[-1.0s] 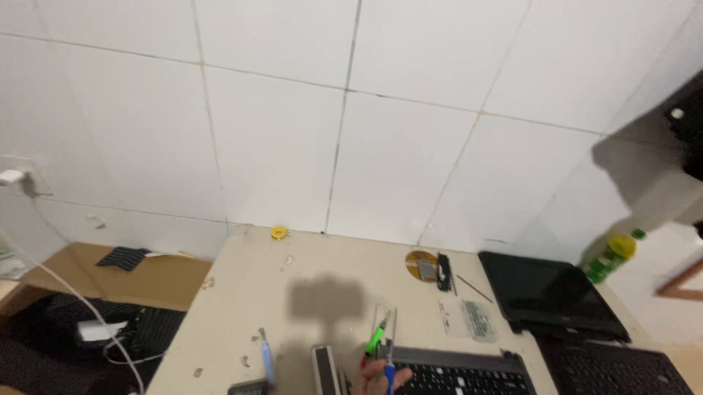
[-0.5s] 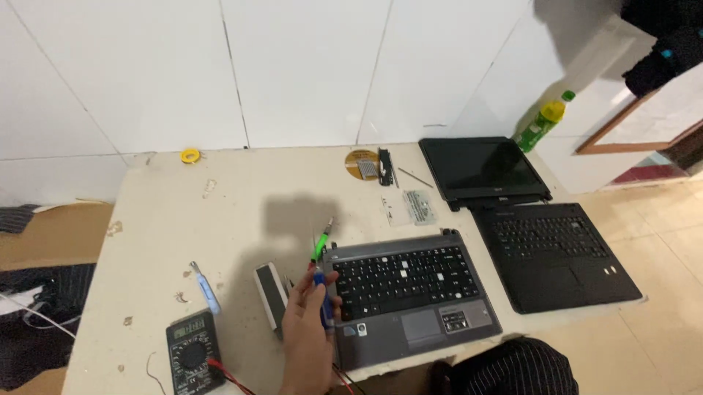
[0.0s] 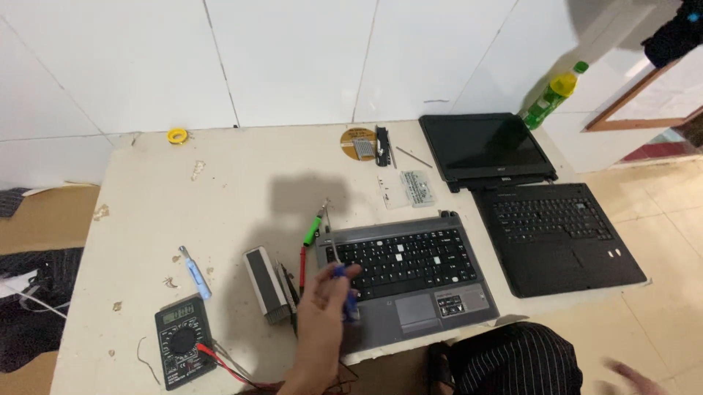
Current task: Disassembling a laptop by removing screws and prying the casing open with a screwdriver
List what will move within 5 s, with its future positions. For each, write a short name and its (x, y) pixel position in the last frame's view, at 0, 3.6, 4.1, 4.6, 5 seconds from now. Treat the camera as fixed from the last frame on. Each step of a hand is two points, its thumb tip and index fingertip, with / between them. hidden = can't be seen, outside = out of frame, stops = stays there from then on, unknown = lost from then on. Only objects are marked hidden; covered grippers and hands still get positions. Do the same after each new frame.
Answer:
blue-handled screwdriver: (344, 285) hidden (388, 292) (375, 304) (382, 313)

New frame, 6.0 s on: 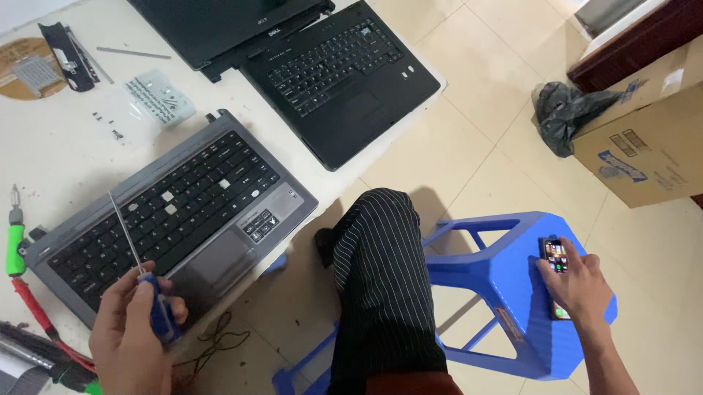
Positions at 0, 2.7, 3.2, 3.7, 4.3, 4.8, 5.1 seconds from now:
blue-handled screwdriver: (154, 296) hidden hidden (351, 324) (36, 355) (10, 364) (30, 350)
right hand: (542, 259)/(560, 240) (574, 291)/(576, 290) (581, 292)/(577, 291) (579, 290)/(576, 291) (584, 286)/(572, 283) (582, 303)/(568, 292) (583, 301)/(569, 287)

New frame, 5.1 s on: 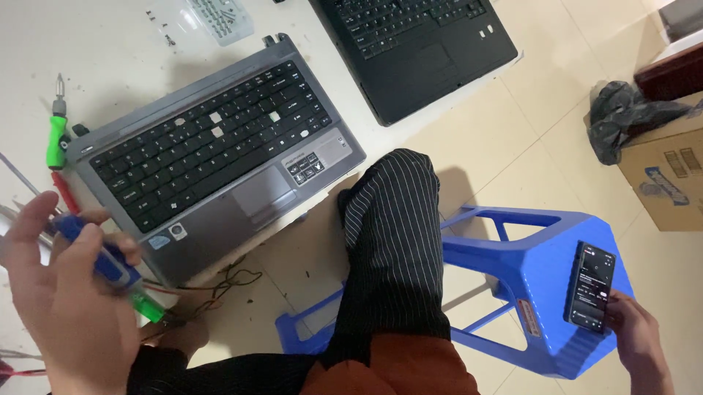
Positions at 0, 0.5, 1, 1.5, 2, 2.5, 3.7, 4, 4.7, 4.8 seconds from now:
blue-handled screwdriver: (86, 241) (106, 232) (110, 235) (99, 238) (90, 243) (271, 274) (255, 2) outside (314, 31) (314, 29)
gray laptop base with keyboard: (218, 160) (218, 160) (218, 160) (218, 160) (218, 160) (218, 160) (207, 150) (207, 150) (235, 157) (234, 158)
left hand: (83, 227)/(56, 197) (109, 223)/(82, 194) (114, 223)/(85, 194) (102, 226)/(74, 198) (100, 228)/(67, 204) (277, 259)/(263, 244) (109, 184)/(51, 162) (105, 174)/(51, 152) (75, 167)/(63, 145) (70, 165)/(61, 145)
right hand: (610, 310)/(598, 294) (606, 325)/(589, 299) (591, 328)/(597, 286) (618, 305)/(602, 289) (619, 288)/(609, 293) (356, 288)/(367, 247) outside outside (290, 32)/(298, 47) (295, 29)/(302, 45)

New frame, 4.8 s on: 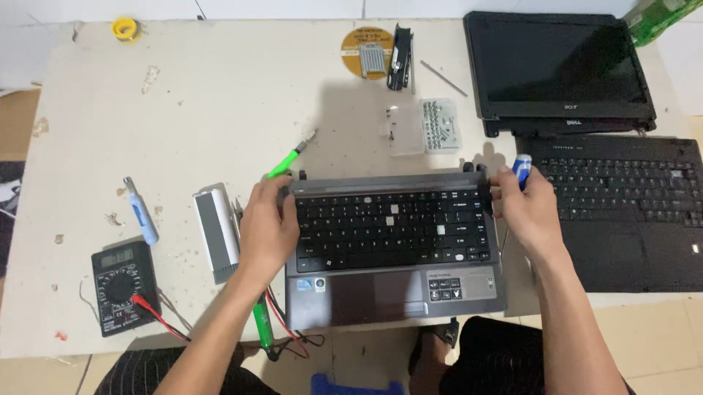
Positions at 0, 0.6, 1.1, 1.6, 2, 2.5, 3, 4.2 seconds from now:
blue-handled screwdriver: (520, 178) (519, 183) (541, 188) (529, 189) (551, 207) (529, 246) (529, 257) (534, 250)
left hand: (287, 197)/(288, 179) (301, 195)/(291, 174) (308, 198)/(290, 175) (312, 196)/(294, 177) (327, 218)/(302, 176) (409, 319)/(406, 253) (406, 321)/(386, 242) (318, 267)/(286, 230)
right hand: (502, 172)/(497, 182) (503, 173)/(494, 182) (530, 172)/(515, 175) (513, 175)/(500, 181) (524, 202)/(518, 215) (507, 240)/(514, 264) (506, 259)/(513, 267) (505, 249)/(507, 259)

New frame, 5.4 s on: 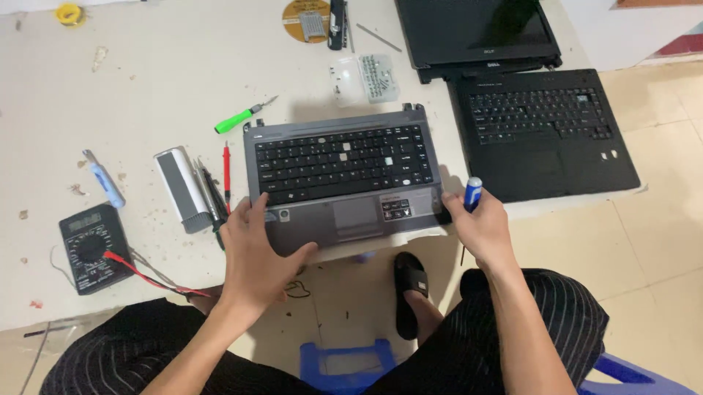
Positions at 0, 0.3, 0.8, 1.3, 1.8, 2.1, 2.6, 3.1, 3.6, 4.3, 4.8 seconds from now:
blue-handled screwdriver: (471, 200) (463, 201) (452, 207) (354, 331) (368, 302) (355, 306) (358, 289) (383, 281) (382, 279) (431, 288) (466, 227)
left hand: (313, 248)/(263, 194) (279, 214)/(241, 188) (266, 207)/(251, 196) (266, 203)/(256, 203) (273, 206)/(259, 201) (279, 201)/(252, 203) (278, 192)/(247, 200) (276, 188)/(249, 197) (281, 189)/(255, 197) (283, 190)/(247, 200) (283, 200)/(236, 189)
right hand: (447, 194)/(456, 207) (438, 197)/(450, 210) (441, 197)/(448, 205) (353, 341)/(347, 333) (368, 319)/(360, 308) (350, 313)/(360, 285) (354, 292)/(343, 285) (379, 286)/(365, 287) (378, 282)/(362, 284) (423, 278)/(415, 286) (448, 213)/(451, 216)

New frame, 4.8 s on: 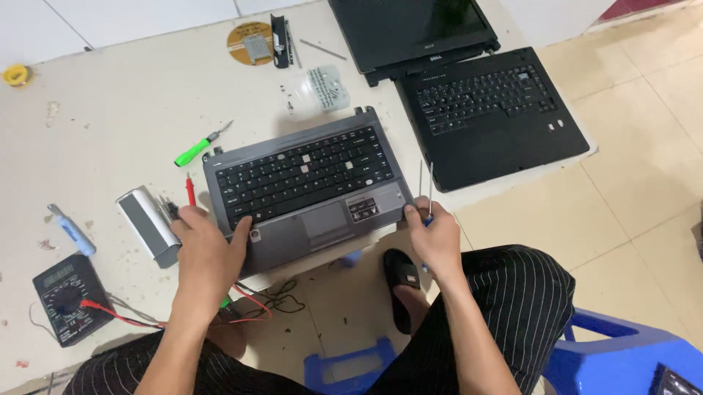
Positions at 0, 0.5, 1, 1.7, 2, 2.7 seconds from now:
blue-handled screwdriver: (429, 217) (429, 228) (458, 188) (364, 206) (355, 205) (338, 175)
gray laptop base with keyboard: (308, 191) (308, 191) (294, 154) (271, 108) (270, 102) (273, 115)
left hand: (249, 221)/(202, 219) (330, 247)/(334, 219) (310, 155)/(307, 136) (310, 68)/(286, 48) (306, 58)/(282, 39) (308, 75)/(306, 60)
right hand: (409, 207)/(415, 209) (413, 200)/(412, 212) (472, 150)/(447, 147) (358, 179)/(338, 173) (347, 176)/(329, 173) (331, 167)/(319, 141)

